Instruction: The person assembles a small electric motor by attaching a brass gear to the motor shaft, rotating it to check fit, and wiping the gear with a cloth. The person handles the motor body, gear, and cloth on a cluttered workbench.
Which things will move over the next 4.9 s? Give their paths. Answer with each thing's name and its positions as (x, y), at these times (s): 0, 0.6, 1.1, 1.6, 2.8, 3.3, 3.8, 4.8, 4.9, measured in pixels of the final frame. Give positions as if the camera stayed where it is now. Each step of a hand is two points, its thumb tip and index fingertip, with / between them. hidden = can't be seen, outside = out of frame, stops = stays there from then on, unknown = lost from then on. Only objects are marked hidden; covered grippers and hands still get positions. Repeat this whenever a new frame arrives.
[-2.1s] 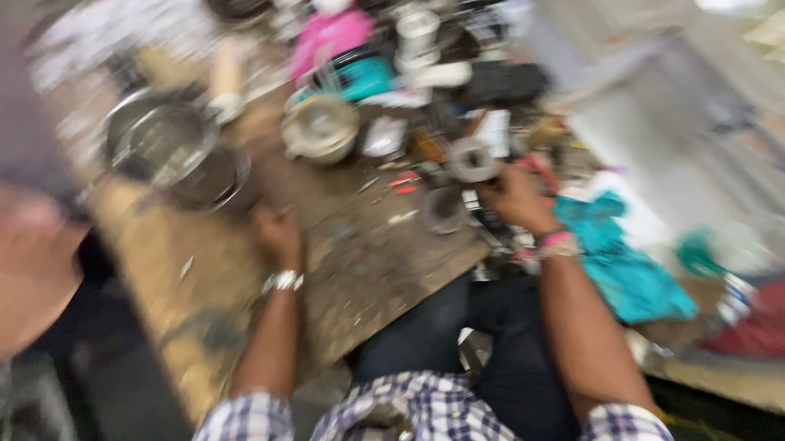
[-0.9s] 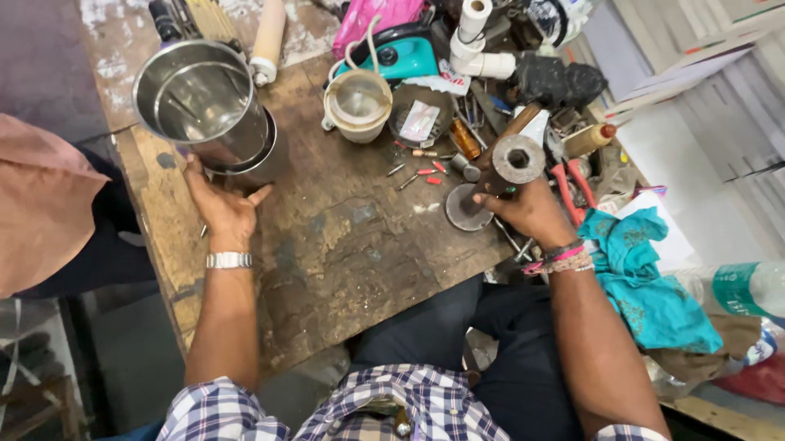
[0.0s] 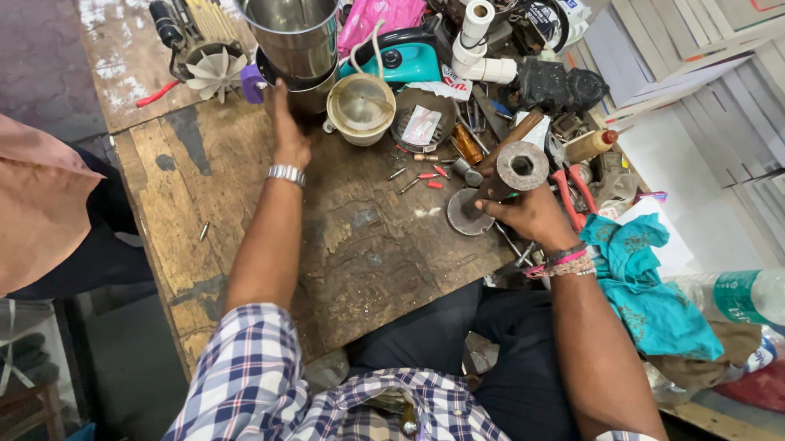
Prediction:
yellow electric motor: (202, 43) (215, 16) (210, 41) (234, 142) (373, 238) (380, 230) stops
flanged metal pipe stand: (498, 187) (512, 183) (510, 188) (509, 180) (492, 186) (490, 184) (433, 253) (275, 131) (274, 131)
left hand: (275, 82)/(279, 82) outside (186, 28)/(177, 6) (223, 147)/(188, 117) (364, 229)/(355, 204) (434, 217)/(418, 168) (464, 250)/(460, 232) (294, 114)/(269, 99) (294, 121)/(272, 105)
right hand: (481, 207)/(486, 176) (490, 203)/(495, 173) (492, 213)/(494, 183) (493, 202)/(493, 176) (464, 192)/(473, 179) (463, 201)/(471, 185) (449, 277)/(431, 243) (458, 236)/(447, 220) (457, 236)/(447, 220)

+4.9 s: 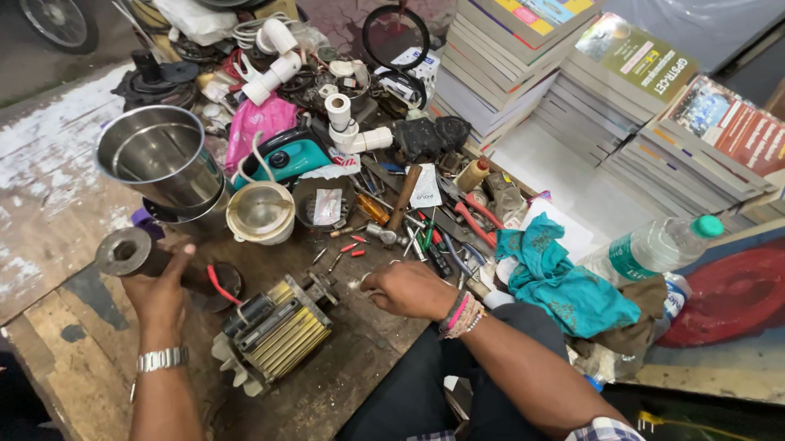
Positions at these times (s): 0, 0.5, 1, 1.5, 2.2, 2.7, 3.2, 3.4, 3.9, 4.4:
yellow electric motor: (277, 331) (287, 330) (295, 328) (262, 324) (291, 325) (315, 326) (324, 325) stops
teal cloth: (558, 282) (558, 282) (558, 282) (558, 282) (558, 282) (558, 282) (617, 329) (585, 332) stops
white paper sheet: (562, 224) (562, 224) (562, 224) (562, 224) (562, 224) (541, 215) (545, 251) (545, 251) (564, 237) (562, 230)
left hand: (189, 249)/(162, 242) (304, 306)/(262, 297) (299, 318)/(263, 289) (287, 291)/(260, 283) (300, 306)/(269, 295) (302, 313)/(272, 304) stops
right hand: (378, 301)/(366, 288) (385, 309)/(371, 294) (388, 300)/(377, 286) (391, 296)/(382, 282) (449, 224)/(449, 211) (533, 219)/(541, 197) (548, 321)/(548, 318) (550, 305)/(537, 286) (535, 263)/(528, 260) (529, 251)/(536, 252)

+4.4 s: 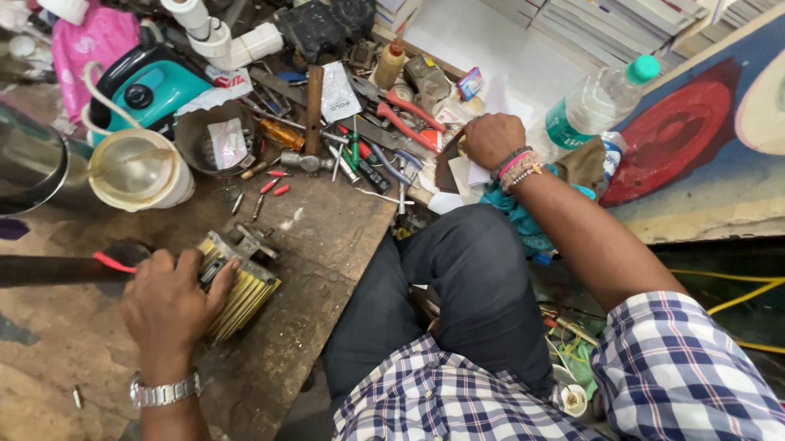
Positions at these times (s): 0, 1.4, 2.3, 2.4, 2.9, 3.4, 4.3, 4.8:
yellow electric motor: (237, 285) (219, 277) (224, 270) stops
white paper sheet: (497, 108) (475, 130) stops
brass gear: (464, 141) (326, 166) (328, 224) (327, 222) (292, 216) (291, 219) (285, 218) (292, 220)
left hand: (235, 266)/(194, 270) (245, 256)/(203, 254) (245, 252)/(200, 249) (245, 251)/(200, 248) (248, 251)/(202, 248) (249, 249)/(202, 245) (153, 301)/(151, 283) (193, 325)/(166, 301)
right hand: (468, 140)/(476, 138) (338, 177)/(352, 156) (346, 233)/(312, 209) (345, 229)/(313, 212) (309, 234)/(279, 199) (290, 213)/(291, 213) (304, 231)/(273, 200) (278, 199)/(308, 226)

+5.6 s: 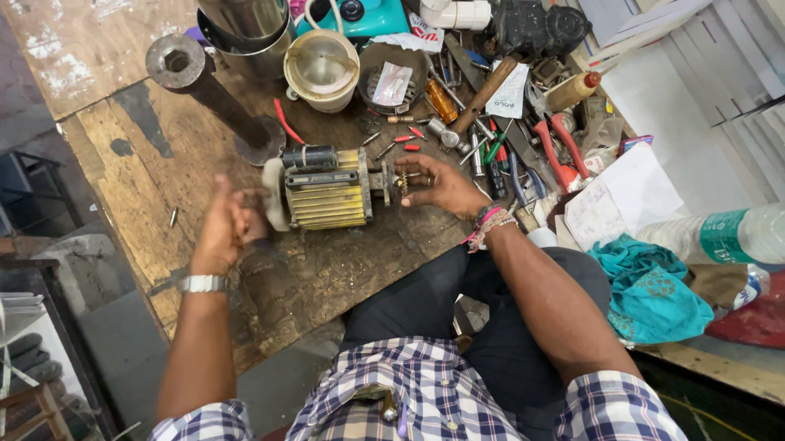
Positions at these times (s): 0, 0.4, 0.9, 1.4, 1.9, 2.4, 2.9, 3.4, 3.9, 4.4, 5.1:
left hand: (233, 180)/(255, 184) (217, 171)/(263, 181) (149, 159)/(222, 164) (161, 148)/(233, 148) (147, 158)/(205, 164) (165, 152)/(229, 162) (230, 168)/(265, 184) (191, 169)/(259, 185) (177, 166)/(250, 175) (269, 166)/(278, 153) (277, 151)/(292, 157)
right hand: (405, 205)/(396, 163) (405, 205)/(397, 163) (405, 205)/(396, 163) (405, 201)/(398, 157) (407, 196)/(399, 157) (407, 195)/(400, 157) (408, 202)/(398, 158) (407, 205)/(396, 159) (405, 205)/(395, 159) (408, 161)/(407, 192) (406, 207)/(397, 165)

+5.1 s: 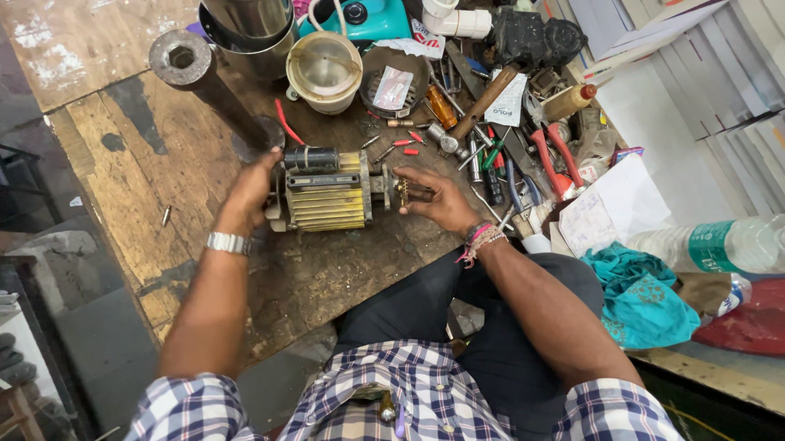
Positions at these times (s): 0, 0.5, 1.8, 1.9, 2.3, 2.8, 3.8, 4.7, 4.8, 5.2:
brass gear: (402, 191) (404, 188) (402, 185) (401, 186) (402, 187) (401, 190) (415, 180) (457, 150) (457, 151) (427, 167)
left hand: (275, 152)/(289, 158) (270, 170)/(277, 150) (271, 166)/(280, 149) (270, 167)/(280, 150) (271, 167)/(281, 152) (272, 165)/(281, 151) (272, 175)/(278, 152) stops
right hand: (403, 212)/(395, 169) (410, 161)/(407, 190) (410, 191)/(404, 167) (409, 194)/(404, 167) (398, 212)/(403, 169) (404, 182)/(402, 178) (413, 200)/(405, 156) (486, 159)/(445, 124) (486, 159)/(444, 124) (427, 194)/(423, 147)

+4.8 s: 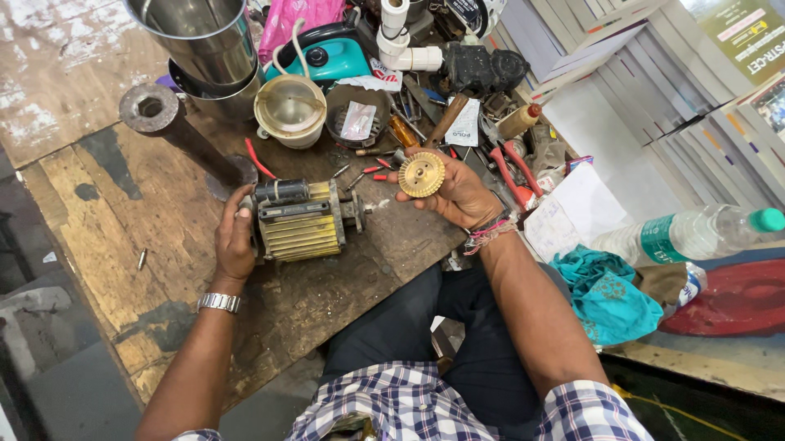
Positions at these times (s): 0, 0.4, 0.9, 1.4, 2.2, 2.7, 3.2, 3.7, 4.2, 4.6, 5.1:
brass gear: (421, 174) (396, 191) (376, 212) (375, 211) stops
left hand: (243, 209)/(249, 188) (240, 210)/(247, 188) (244, 198)/(255, 184) (252, 183)/(268, 191) (251, 183)/(267, 187) (249, 189)/(257, 175) (176, 237)/(234, 229) (230, 166)/(263, 183) (181, 182)/(222, 191) (156, 204)/(210, 224) (195, 182)/(241, 193)
right hand: (447, 179)/(407, 149) (399, 216)/(391, 172) (375, 235)/(371, 191) (377, 230)/(370, 185) (377, 195)/(369, 169) (380, 200)/(372, 170) (380, 186)/(367, 173) (373, 186)/(365, 171) (371, 182)/(363, 175) stops

